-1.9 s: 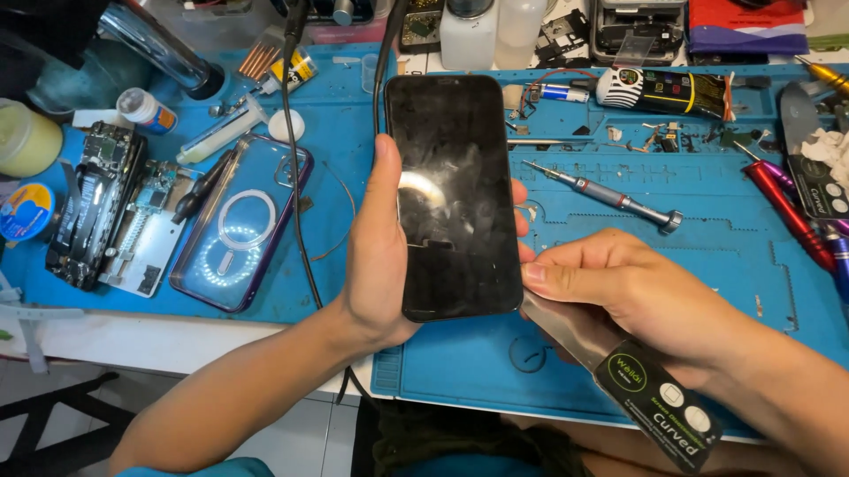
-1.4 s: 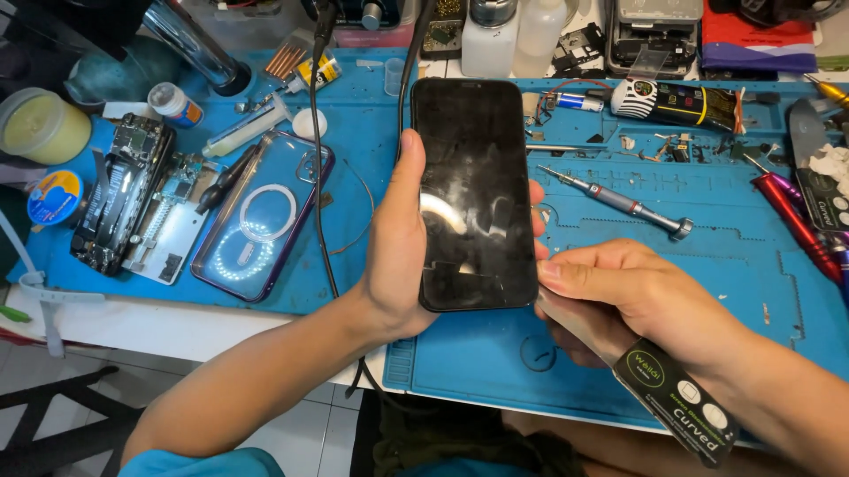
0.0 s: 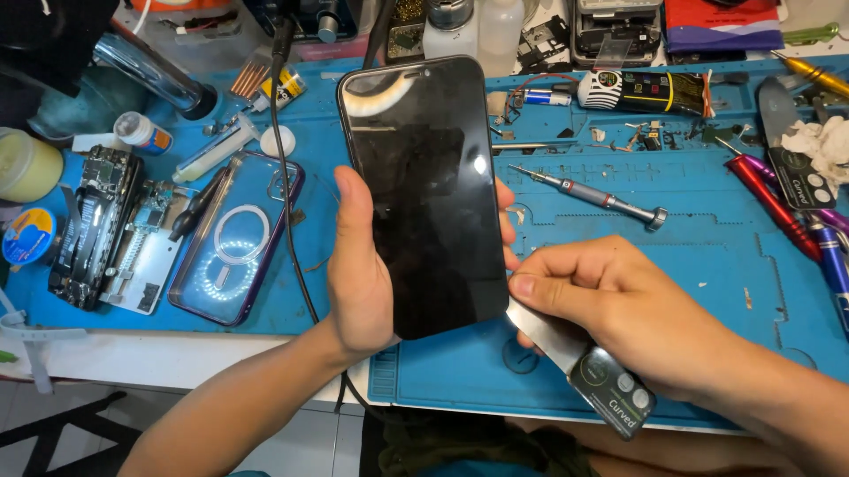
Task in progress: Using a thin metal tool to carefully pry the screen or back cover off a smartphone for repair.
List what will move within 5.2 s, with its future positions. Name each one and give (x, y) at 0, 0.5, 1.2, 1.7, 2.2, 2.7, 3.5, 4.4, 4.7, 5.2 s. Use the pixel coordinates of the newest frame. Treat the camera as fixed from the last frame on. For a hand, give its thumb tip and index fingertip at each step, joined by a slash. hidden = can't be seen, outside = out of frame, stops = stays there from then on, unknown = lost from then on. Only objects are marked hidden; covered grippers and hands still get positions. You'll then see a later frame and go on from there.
black smartphone: (424, 197) (433, 202) (440, 215) (435, 215) (435, 216) (441, 220) (435, 219) (441, 231) stops
thin metal pry tool with black label: (578, 358) (591, 366) (586, 360) (576, 323) (590, 318) (592, 338) (506, 296) hidden hidden hidden
left hand: (338, 169)/(505, 202) (347, 181)/(511, 212) (367, 150)/(501, 197) (358, 152)/(481, 176) (364, 149)/(481, 167) (375, 149)/(492, 168) (369, 150)/(482, 179) (377, 151)/(481, 196) (379, 154)/(477, 196) (386, 143)/(498, 205)
right hand: (508, 279)/(523, 338) (511, 288)/(533, 328) (523, 270)/(551, 339) (553, 240)/(517, 264) (541, 284)/(511, 274) (538, 315)/(510, 306) (515, 293)/(511, 270) (517, 296)/(514, 273) (521, 297)/(515, 270) (519, 311)/(519, 286)

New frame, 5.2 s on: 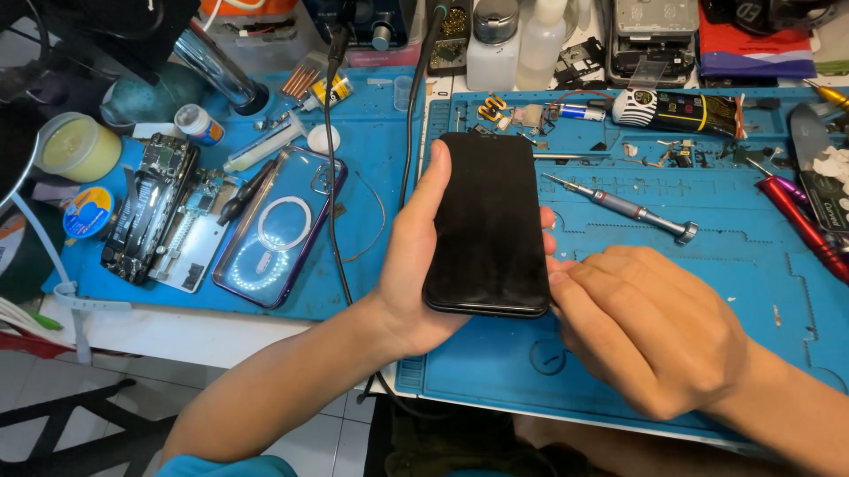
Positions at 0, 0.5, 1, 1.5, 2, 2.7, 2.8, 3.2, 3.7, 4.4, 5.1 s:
left hand: (440, 140)/(542, 203) (438, 141)/(543, 195) (440, 144)/(537, 202) (432, 147)/(524, 200) (434, 149)/(514, 196) (434, 141)/(531, 200) (435, 140)/(531, 201) (450, 144)/(542, 217) (450, 148)/(539, 214) (454, 150)/(543, 214) (446, 151)/(534, 215)
right hand: (560, 302)/(560, 279) (556, 304)/(562, 286) (564, 290)/(560, 272) (563, 276)/(551, 252) (565, 274)/(553, 248) (563, 269)/(551, 246) (568, 268)/(554, 248) (572, 306)/(555, 276) (563, 289)/(558, 275) (562, 292)/(556, 278) (558, 282)/(550, 268)

